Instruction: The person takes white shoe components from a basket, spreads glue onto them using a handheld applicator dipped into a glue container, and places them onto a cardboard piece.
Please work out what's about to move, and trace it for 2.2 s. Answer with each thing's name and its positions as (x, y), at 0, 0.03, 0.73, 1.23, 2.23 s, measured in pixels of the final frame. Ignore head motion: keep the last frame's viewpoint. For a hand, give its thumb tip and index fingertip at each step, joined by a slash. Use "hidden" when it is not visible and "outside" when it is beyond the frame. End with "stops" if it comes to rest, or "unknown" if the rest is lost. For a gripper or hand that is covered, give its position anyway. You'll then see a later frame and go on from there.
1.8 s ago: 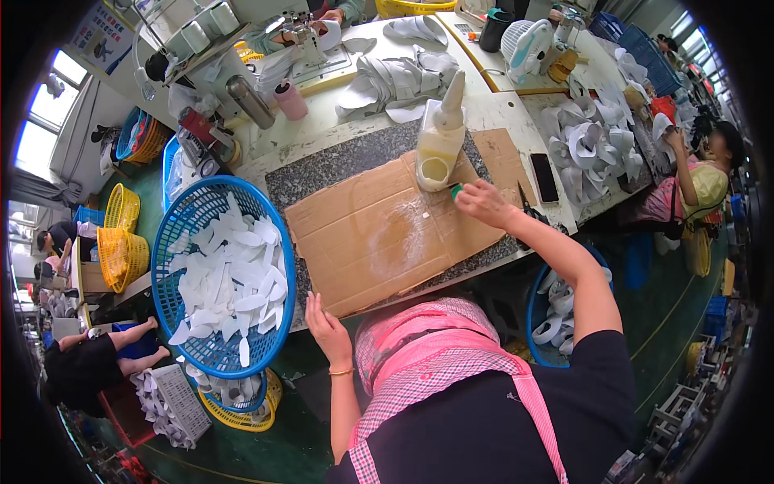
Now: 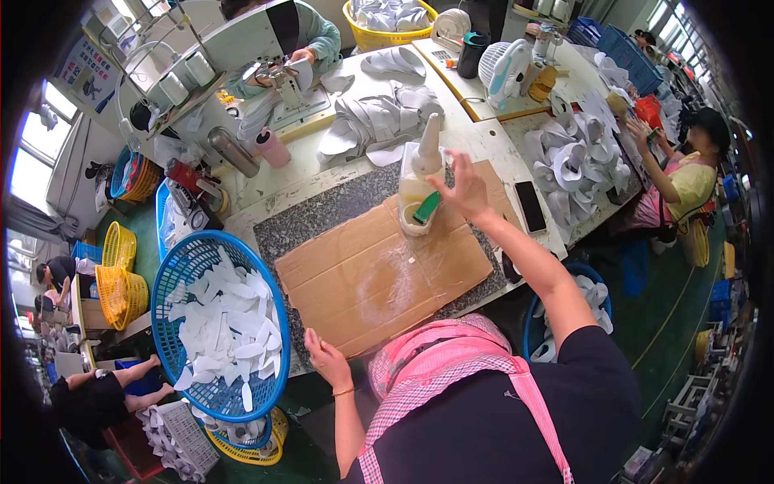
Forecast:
white conical glue container cap: (428, 148) (428, 148) (426, 207) (424, 211) (422, 217)
left hand: (326, 340)/(311, 328) (323, 339)/(306, 329) (432, 158)/(425, 137) (453, 197)/(466, 165) (337, 320)/(305, 318)
right hand: (432, 177)/(448, 161) (434, 161)/(454, 146) (422, 208)/(425, 194) (420, 221)/(423, 214) (433, 190)/(401, 194)

